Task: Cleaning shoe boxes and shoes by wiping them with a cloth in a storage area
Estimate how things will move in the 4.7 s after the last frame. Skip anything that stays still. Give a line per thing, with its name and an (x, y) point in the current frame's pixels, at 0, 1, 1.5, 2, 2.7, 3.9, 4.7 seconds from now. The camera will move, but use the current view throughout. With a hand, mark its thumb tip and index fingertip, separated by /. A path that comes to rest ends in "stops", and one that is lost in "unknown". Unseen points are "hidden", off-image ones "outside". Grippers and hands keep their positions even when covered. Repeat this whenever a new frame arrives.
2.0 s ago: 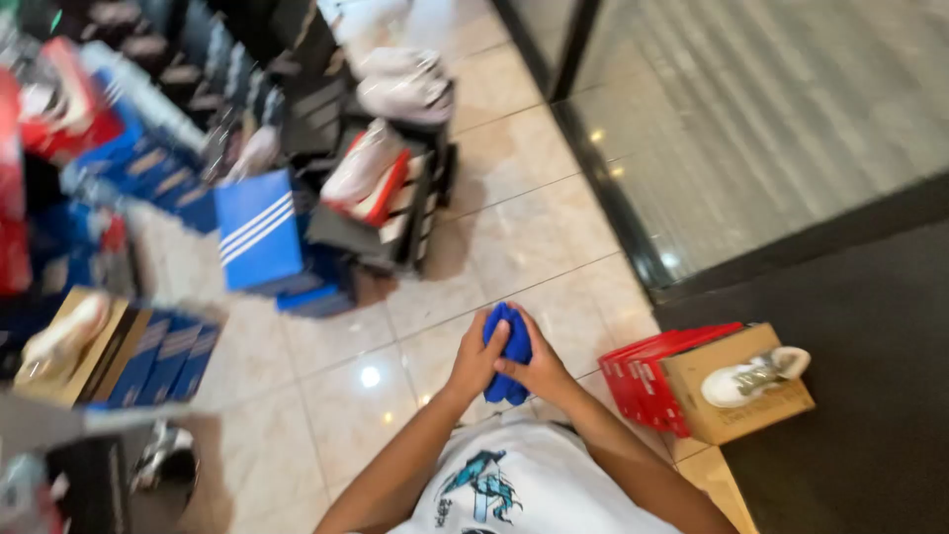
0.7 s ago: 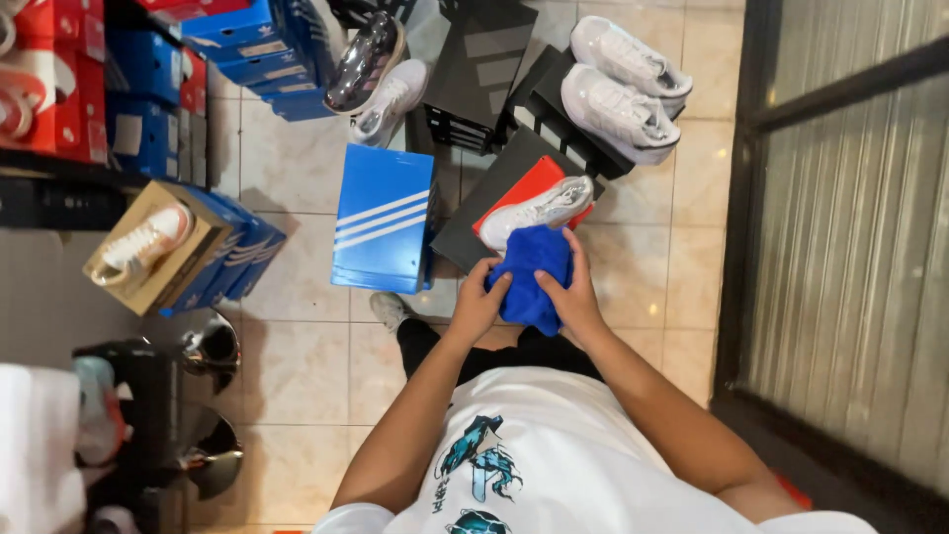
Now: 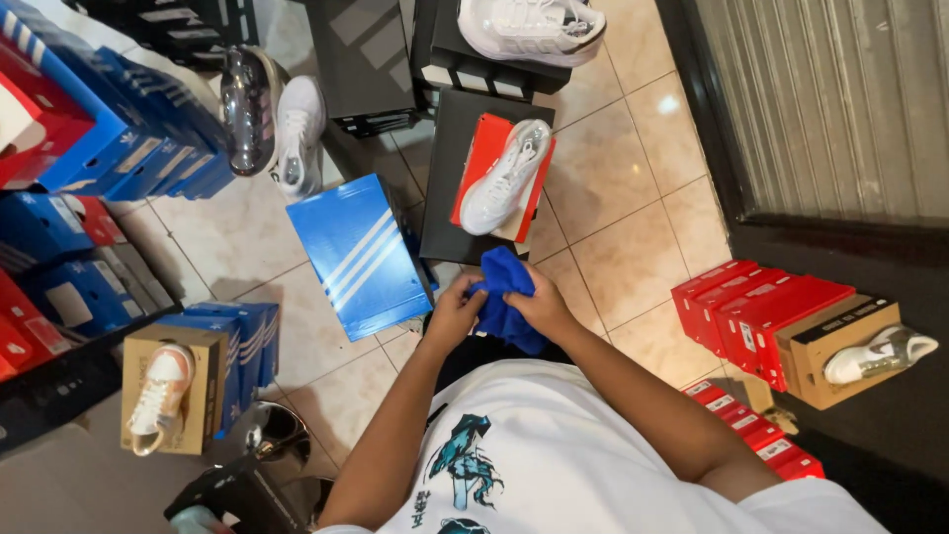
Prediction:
blue cleaning cloth: (506, 297) (363, 237) (340, 229) (327, 294) (351, 334) (394, 273) (403, 321)
blue Adidas shoe box: (359, 255) (375, 249) (367, 245) (374, 244) (368, 236) (361, 252) (361, 250)
left hand: (487, 291)/(486, 280) (346, 293)/(334, 286) (355, 282)/(329, 287) (363, 317)/(366, 329) (374, 315)/(373, 320) (351, 313)/(343, 326) (363, 307)/(330, 330)
right hand: (504, 296)/(502, 263) (358, 263)/(334, 244) (342, 249)/(321, 232) (338, 320)/(317, 313) (347, 359)/(345, 348) (396, 282)/(410, 263) (386, 305)/(375, 309)

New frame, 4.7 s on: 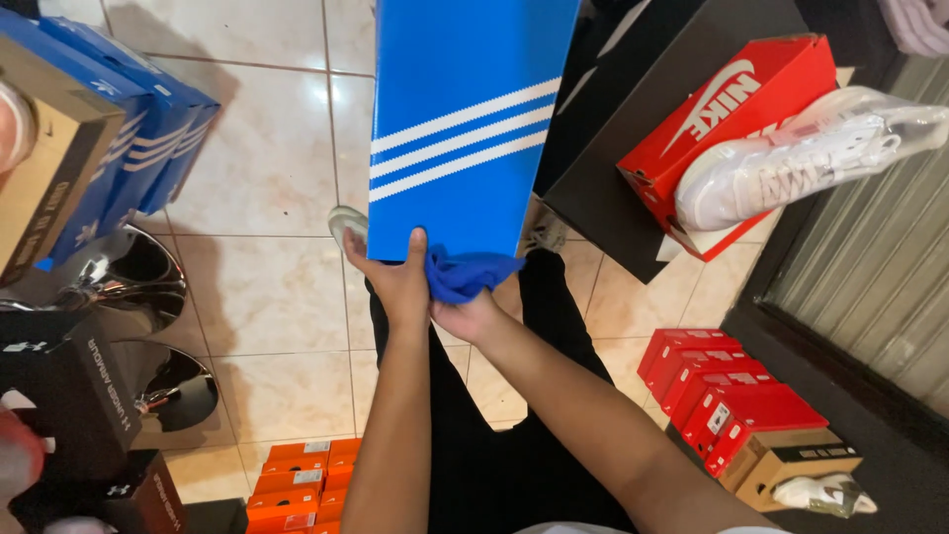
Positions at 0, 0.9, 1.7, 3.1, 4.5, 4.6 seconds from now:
blue cleaning cloth: (469, 274) (549, 380) (607, 110) (534, 152) (373, 402) (406, 477)
blue Adidas shoe box: (463, 126) (530, 125) (538, 164) (533, 166) (529, 251) (598, 339)
left hand: (429, 227)/(345, 228) (682, 346)/(664, 315) (639, 131)/(623, 130) (522, 146)/(507, 112) (422, 377)/(430, 304) (471, 442)/(477, 349)
right hand: (454, 236)/(431, 232) (701, 334)/(734, 258) (672, 242)/(762, 149) (626, 256)/(711, 154) (624, 373)/(598, 284) (722, 485)/(682, 359)

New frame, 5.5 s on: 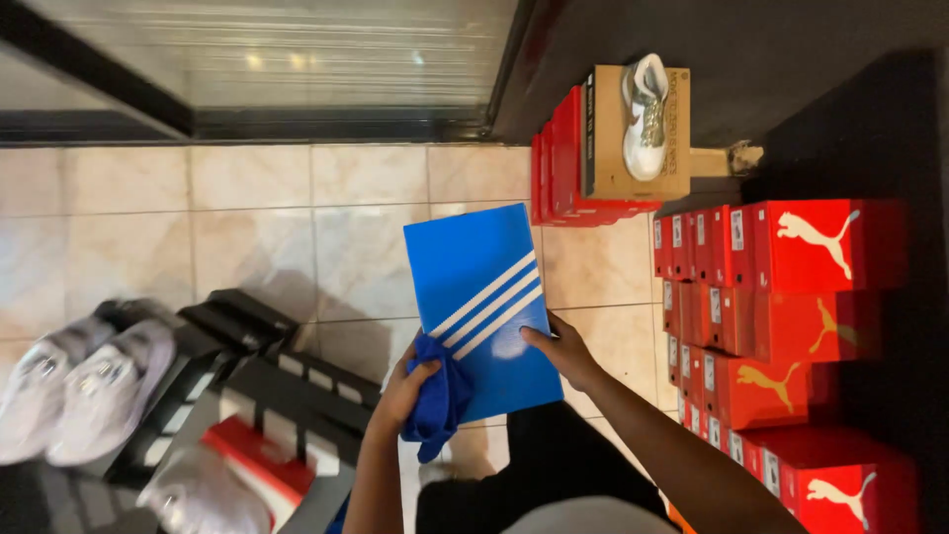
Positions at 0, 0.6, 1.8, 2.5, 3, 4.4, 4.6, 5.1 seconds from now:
blue cleaning cloth: (437, 396) (465, 235) (478, 207) (478, 293) outside outside outside outside
blue Adidas shoe box: (483, 311) (492, 193) (506, 178) stops
left hand: (450, 356)/(432, 327) (475, 218)/(457, 201) (476, 192)/(467, 185) (453, 293)/(435, 265) outside outside outside outside
right hand: (518, 330)/(532, 308) (511, 204)/(518, 204) (510, 198)/(522, 180) (504, 307)/(484, 259) outside outside outside outside

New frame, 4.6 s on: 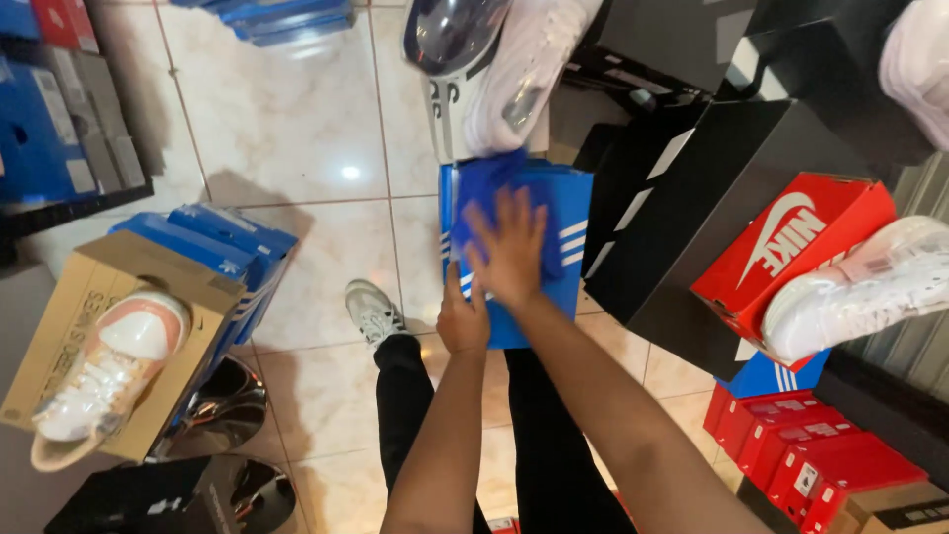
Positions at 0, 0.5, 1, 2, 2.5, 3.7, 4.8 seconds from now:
blue cleaning cloth: (504, 215) (538, 184) (465, 201) (576, 332) (470, 377) (445, 308) (464, 309)
blue Adidas shoe box: (519, 255) (521, 254) (516, 273) (510, 274) (520, 268) (515, 275) (520, 269)
left hand: (476, 277)/(453, 263) (508, 280)/(455, 262) (501, 301)/(451, 282) (500, 299)/(448, 283) (504, 299)/(451, 279) (444, 302)/(441, 291) (443, 267)/(440, 266)
right hand: (473, 238)/(474, 201) (483, 182)/(500, 164) (445, 196)/(448, 189) (589, 316)/(570, 304) (487, 379)/(469, 384) (494, 291)/(517, 248) (524, 287)/(557, 244)

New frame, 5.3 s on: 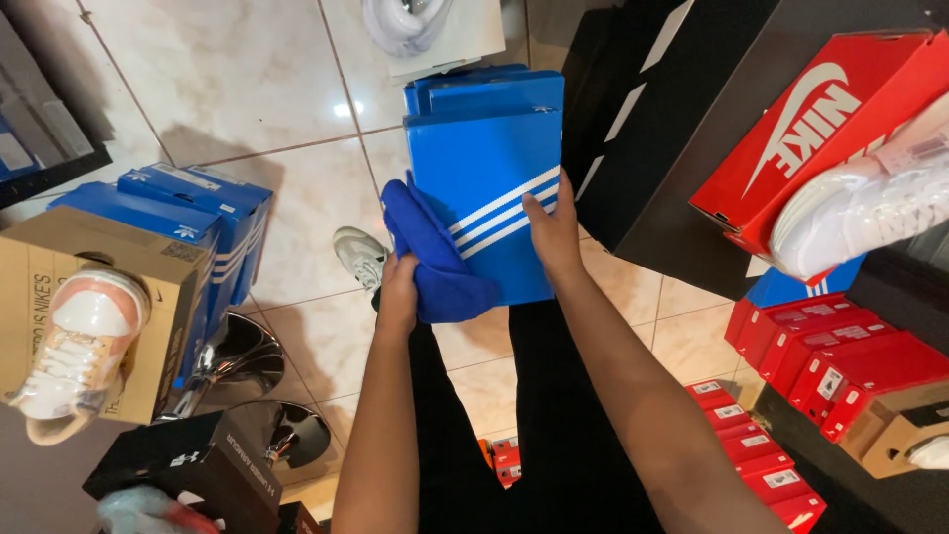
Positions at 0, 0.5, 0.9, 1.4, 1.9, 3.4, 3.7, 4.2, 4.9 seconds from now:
blue cleaning cloth: (433, 260) (324, 377) (379, 349) (378, 216) (373, 182) (566, 305) (573, 344) outside outside
blue Adidas shoe box: (489, 212) (457, 236) (441, 221) (419, 238) (401, 235) (495, 188) (486, 218) outside outside
left hand: (417, 250)/(423, 249) (325, 370)/(339, 294) (316, 357)/(324, 301) (302, 309)/(293, 272) (300, 303)/(278, 265) (461, 207)/(411, 177) (438, 232)/(410, 201) outside/(698, 499) outside
right hand: (514, 193)/(557, 161) (420, 400)/(401, 311) (390, 373)/(391, 328) (392, 234)/(417, 180) (359, 230)/(348, 185) (549, 314)/(559, 233) (557, 341)/(561, 270) outside/(697, 492) outside

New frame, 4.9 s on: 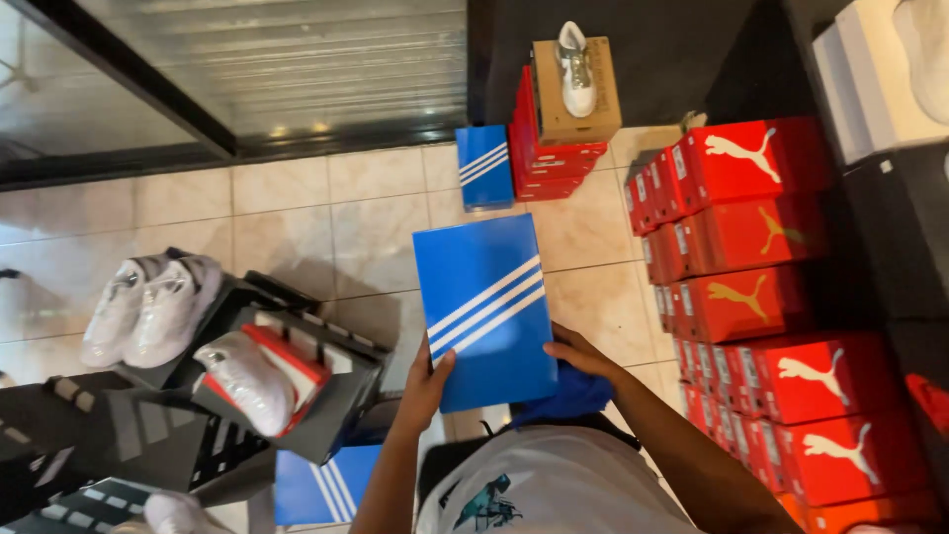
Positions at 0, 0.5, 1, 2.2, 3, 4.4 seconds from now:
blue cleaning cloth: (569, 393) (556, 260) (504, 211) (500, 197) (416, 181) (301, 490)
blue Adidas shoe box: (485, 311) (479, 185) (477, 162) (487, 149) stops
left hand: (458, 347)/(434, 316) (462, 195)/(440, 192) (460, 174)/(447, 170) (467, 164)/(450, 166) (390, 184)/(398, 188) (356, 504)/(358, 511)
right hand: (540, 347)/(533, 316) (523, 228)/(531, 220) (496, 189)/(505, 190) (504, 174)/(518, 174) (465, 215)/(440, 169) (332, 504)/(304, 501)

